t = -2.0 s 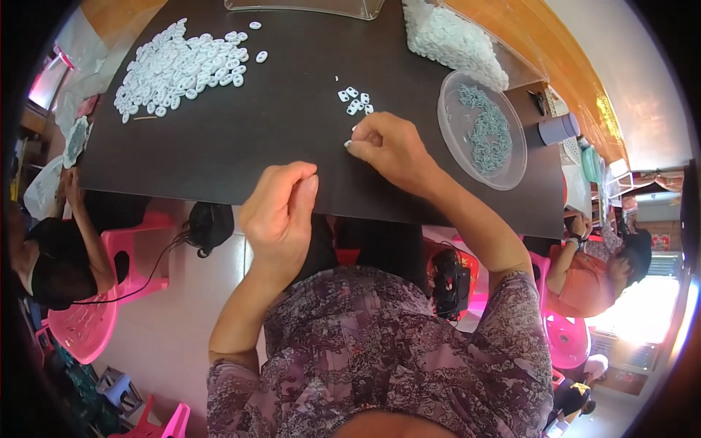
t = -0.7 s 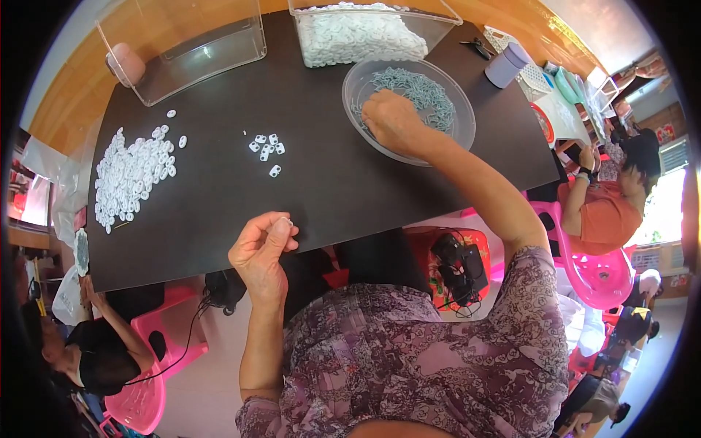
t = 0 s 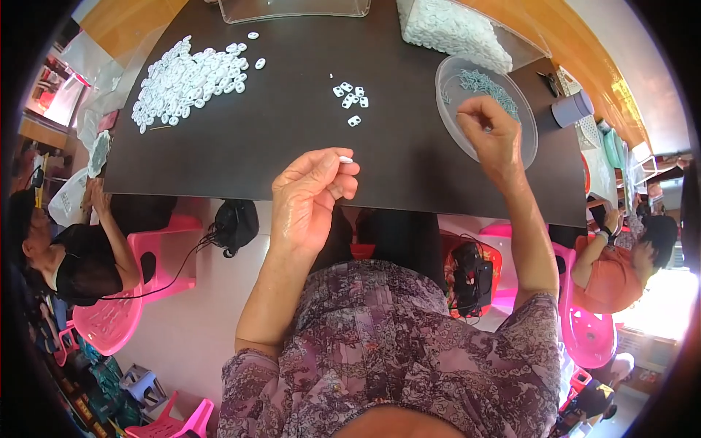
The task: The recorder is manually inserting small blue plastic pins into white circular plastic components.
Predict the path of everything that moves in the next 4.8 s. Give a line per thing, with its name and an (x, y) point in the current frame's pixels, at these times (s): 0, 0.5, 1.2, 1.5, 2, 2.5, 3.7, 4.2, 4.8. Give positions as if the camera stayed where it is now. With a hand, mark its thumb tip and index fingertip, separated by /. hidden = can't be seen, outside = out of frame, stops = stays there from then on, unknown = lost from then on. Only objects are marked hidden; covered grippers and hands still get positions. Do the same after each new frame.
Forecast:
white rectangular plastic insert: (346, 160) (340, 172) (333, 176) (327, 178) (317, 172) (316, 176) (301, 169) (296, 162) (268, 142)
small blue plastic pin: hidden (356, 170) (342, 174) (335, 177) (326, 172) (323, 174) (306, 169) (292, 154) (276, 137)
left hand: (334, 158)/(345, 154) (341, 175)/(342, 165) (333, 175)/(337, 173) (329, 180)/(331, 175) (319, 174)/(322, 171) (320, 178)/(323, 173) (301, 171)/(304, 163) (296, 167)/(300, 161) (271, 145)/(272, 136)
right hand: (461, 118)/(463, 111) (368, 171)/(363, 163) (350, 177)/(348, 161) (343, 179)/(340, 165) (337, 174)/(330, 166) (331, 177)/(328, 163) (314, 166)/(311, 162) (309, 159)/(311, 159) (286, 109)/(284, 104)

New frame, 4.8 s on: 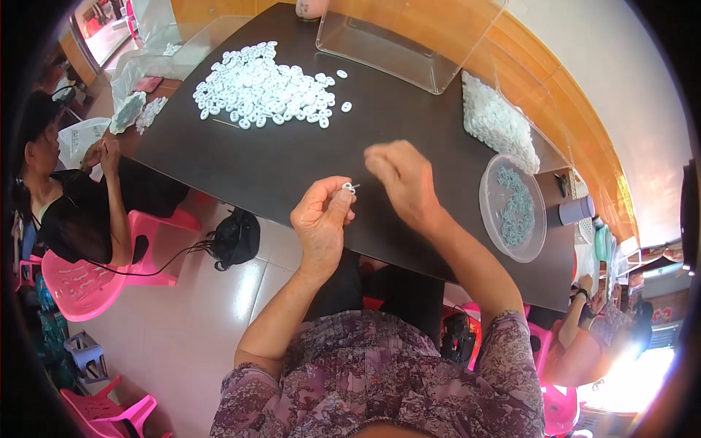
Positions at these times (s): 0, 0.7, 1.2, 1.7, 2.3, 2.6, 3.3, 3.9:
white rectangular plastic insert: (347, 188) (343, 187) (366, 208) (384, 223) stops
small blue plastic pin: (356, 186) (352, 185) (374, 205) (391, 220) (386, 222) (382, 222) hidden hidden
white oval plastic shell: (346, 106) (365, 132) (390, 193) (399, 213) (393, 215) (388, 216) (387, 220) (386, 222)
left hand: (350, 191)/(351, 184) (344, 189)/(346, 181) (365, 209)/(367, 200) (385, 227)/(385, 213) (383, 229)/(383, 217) (381, 230)/(381, 221) (381, 229)/(381, 214) (384, 228)/(383, 208)
right hand: (371, 164)/(370, 158) (366, 134)/(364, 127) (397, 193)/(387, 182) (406, 211)/(398, 203) (399, 211)/(395, 203) (394, 214)/(391, 206) (395, 219)/(391, 210) (394, 220)/(388, 212)

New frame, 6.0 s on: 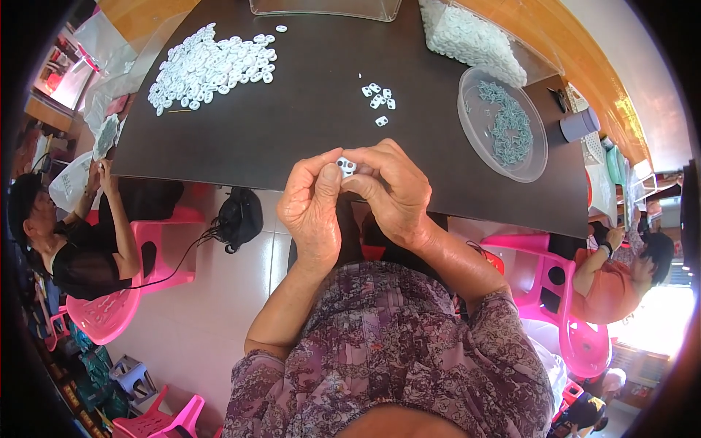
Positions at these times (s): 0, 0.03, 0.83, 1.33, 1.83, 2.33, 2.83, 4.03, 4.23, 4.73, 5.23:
white rectangular plastic insert: (347, 172) (346, 173) (342, 177) (338, 169) (335, 172) (335, 179) (334, 179) (332, 165) stops
white oval plastic shell: (346, 165) (345, 166) (340, 170) (337, 163) (335, 166) (335, 173) (333, 174) (332, 160) (332, 158) (334, 159) (335, 163)
left hand: (333, 170)/(339, 158) (332, 170)/(339, 158) (331, 178)/(330, 159) (324, 170)/(328, 155) (321, 174)/(326, 160) (320, 178)/(324, 164) (316, 178)/(326, 168) (317, 165)/(323, 151) (318, 163)/(324, 150) (320, 163)/(323, 151) (321, 164)/(326, 156)
right hand: (352, 177)/(352, 156) (352, 178)/(352, 155) (346, 184)/(345, 156) (343, 173)/(343, 150) (342, 174)/(341, 153) (337, 181)/(339, 159) (337, 182)/(338, 158) (334, 168)/(334, 144) (333, 171)/(337, 144) (331, 171)/(339, 146) (336, 168)/(340, 148)

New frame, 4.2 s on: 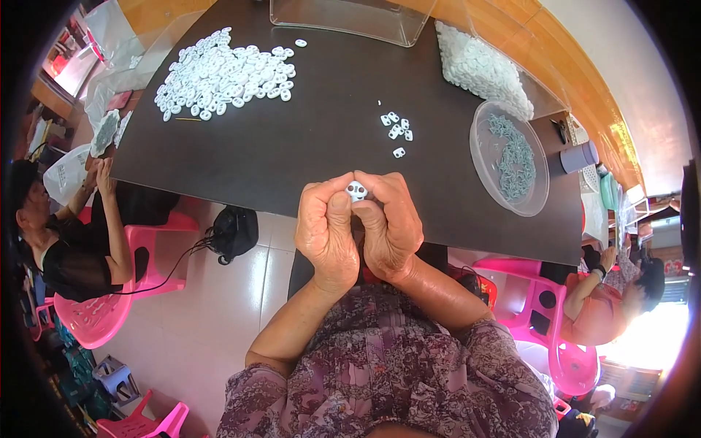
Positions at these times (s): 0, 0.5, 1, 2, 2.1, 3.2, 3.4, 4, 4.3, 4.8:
white rectangular plastic insert: (357, 196) (359, 198) (359, 202) (463, 118) (482, 98) hidden hidden hidden hidden hidden
white oval plastic shell: (356, 191) (359, 193) (359, 197) (464, 116) (483, 96) hidden hidden hidden hidden hidden
white rectangular plastic insert: (399, 152) (399, 152) (399, 152) (399, 152) (399, 152) (397, 174) (391, 172) stops
left hand: (343, 196)/(348, 181) (345, 196)/(349, 183) (346, 197)/(350, 188) (358, 181)/(361, 170) (359, 179)/(362, 168) (394, 177)/(387, 175) (388, 175)/(382, 175) stops
right hand: (354, 202)/(362, 178) (353, 203)/(366, 181) (358, 201)/(367, 183) (470, 123)/(473, 107) (489, 103)/(491, 89) (486, 145)/(483, 136) (493, 146)/(489, 139) (478, 148)/(481, 148) stops

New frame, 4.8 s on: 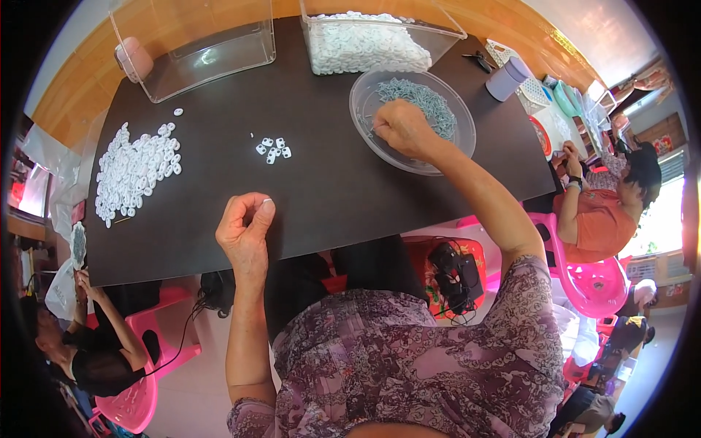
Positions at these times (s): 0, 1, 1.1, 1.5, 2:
white rectangular plastic insert: (267, 199) (266, 201) (265, 201) (255, 199) (260, 223)
small blue plastic pin: hidden (374, 117) (374, 116) (355, 131) (270, 216)
left hand: (269, 201)/(267, 203) (270, 202)/(266, 204) (269, 202)/(266, 203) (261, 201)/(260, 198) (262, 221)/(263, 214)
right hand: (380, 126)/(382, 125) (384, 121)/(380, 116) (385, 121)/(379, 115) (367, 142)/(360, 126) (281, 213)/(266, 198)

